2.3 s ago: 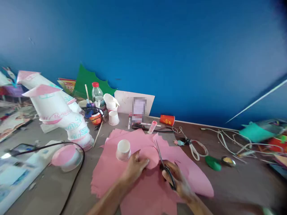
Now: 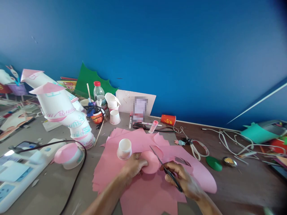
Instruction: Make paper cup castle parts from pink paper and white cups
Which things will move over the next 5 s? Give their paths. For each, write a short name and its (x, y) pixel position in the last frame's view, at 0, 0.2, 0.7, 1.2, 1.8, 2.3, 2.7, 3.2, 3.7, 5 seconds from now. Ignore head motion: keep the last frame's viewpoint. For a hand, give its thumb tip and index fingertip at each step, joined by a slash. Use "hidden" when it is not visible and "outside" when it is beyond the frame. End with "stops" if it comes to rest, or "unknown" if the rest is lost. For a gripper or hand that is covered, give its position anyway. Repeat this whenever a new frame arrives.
black-handled scissors: (166, 170) (167, 170) (167, 170) (166, 170) (166, 168) (163, 158) (163, 163) (163, 171) (160, 158) (159, 174)
pink paper circle: (150, 162) (150, 162) (150, 161) (149, 161) (149, 161) (150, 155) (155, 161) (156, 158) (147, 151) (154, 158)
left hand: (147, 165)/(142, 163) (147, 165)/(142, 164) (146, 164)/(142, 164) (147, 163)/(143, 163) (147, 163)/(143, 163) (148, 158)/(148, 160) (151, 161)/(149, 156) (154, 159)/(151, 153) (148, 150)/(142, 155) (153, 158)/(149, 161)
right hand: (164, 176)/(161, 175) (164, 175)/(161, 173) (164, 176)/(161, 173) (162, 173)/(161, 175) (161, 171)/(162, 173) (163, 167)/(161, 157) unknown

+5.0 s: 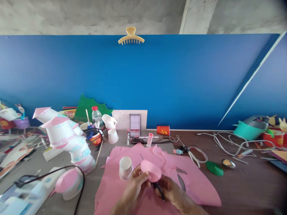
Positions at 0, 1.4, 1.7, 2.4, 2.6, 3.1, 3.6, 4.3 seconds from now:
black-handled scissors: (157, 187) (166, 180) (167, 181) (165, 184) stops
pink paper circle: (151, 171) (146, 162) stops
left hand: (150, 171)/(148, 175) (147, 164)/(146, 171) (145, 162)/(142, 173) (145, 163)/(140, 173) stops
right hand: (155, 189)/(150, 183) (162, 183)/(161, 181) (162, 183)/(161, 185) (161, 187)/(162, 189) (160, 188)/(161, 190) stops

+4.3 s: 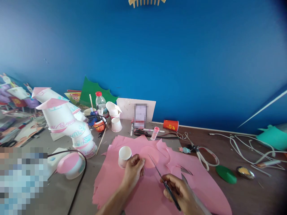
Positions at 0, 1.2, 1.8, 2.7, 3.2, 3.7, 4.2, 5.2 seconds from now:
black-handled scissors: (165, 184) (165, 183) (165, 183) (174, 188) (157, 183) stops
pink paper circle: (148, 157) (149, 157) (149, 157) (148, 154) (149, 156) (154, 161) (153, 164) (154, 162)
left hand: (147, 157)/(141, 166) (147, 158)/(141, 165) (146, 160)/(140, 165) (145, 157)/(140, 164) (146, 161)/(141, 168) (150, 166)/(143, 172) (154, 167)/(151, 171) (149, 163)/(145, 169)
right hand: (160, 188)/(162, 189) (161, 187)/(161, 187) (161, 190)/(161, 187) (175, 197)/(167, 188) (167, 190)/(160, 171) (160, 162)/(167, 171) (157, 162)/(157, 167) (158, 169)/(160, 173)

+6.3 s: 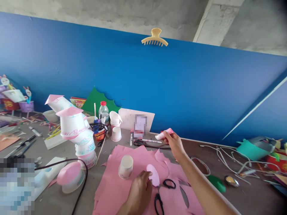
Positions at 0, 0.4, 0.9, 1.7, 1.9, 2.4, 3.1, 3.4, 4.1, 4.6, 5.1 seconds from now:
pink paper circle: (153, 174) (151, 173) (147, 169) stops
clear glue bottle with pink cap: (161, 140) (176, 156) (164, 163) (155, 158) (153, 158) (151, 160) (153, 160) stops
left hand: (147, 180)/(154, 175) (145, 183)/(150, 177) (148, 185)/(149, 174) (154, 190)/(148, 171) (154, 190)/(147, 171) (156, 190)/(148, 171) (156, 190)/(150, 172) stops

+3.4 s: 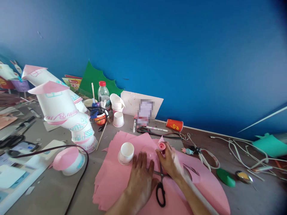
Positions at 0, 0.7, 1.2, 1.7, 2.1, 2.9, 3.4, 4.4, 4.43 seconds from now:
clear glue bottle with pink cap: (161, 147) (158, 147) (161, 147) (159, 148) (159, 149) (168, 145) (158, 148) (157, 150) (157, 151)
right hand: (157, 149)/(158, 149) (154, 148)/(155, 146) (156, 147)/(156, 144) (155, 149)/(155, 145) (155, 149)/(154, 146) (163, 145)/(164, 142) (155, 148)/(156, 145) (160, 160)/(158, 153) (159, 159)/(157, 153)

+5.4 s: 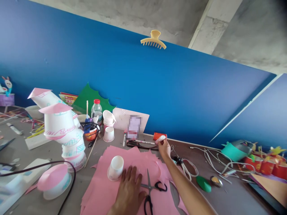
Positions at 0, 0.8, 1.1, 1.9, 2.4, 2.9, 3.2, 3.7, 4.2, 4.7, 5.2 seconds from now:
pink paper circle: (140, 170) (140, 170) (140, 171) (138, 172) (139, 172) (138, 168) (140, 164) (137, 163) (137, 163) (135, 162) (134, 164)
left hand: (143, 191)/(142, 175) (141, 188)/(141, 176) (136, 183)/(139, 178) (134, 178)/(135, 167) (133, 180)/(135, 171) (133, 173)/(133, 161) (135, 166)/(134, 167) (134, 164)/(132, 169) (134, 164)/(133, 167) (138, 165)/(135, 170) (141, 166)/(139, 169)

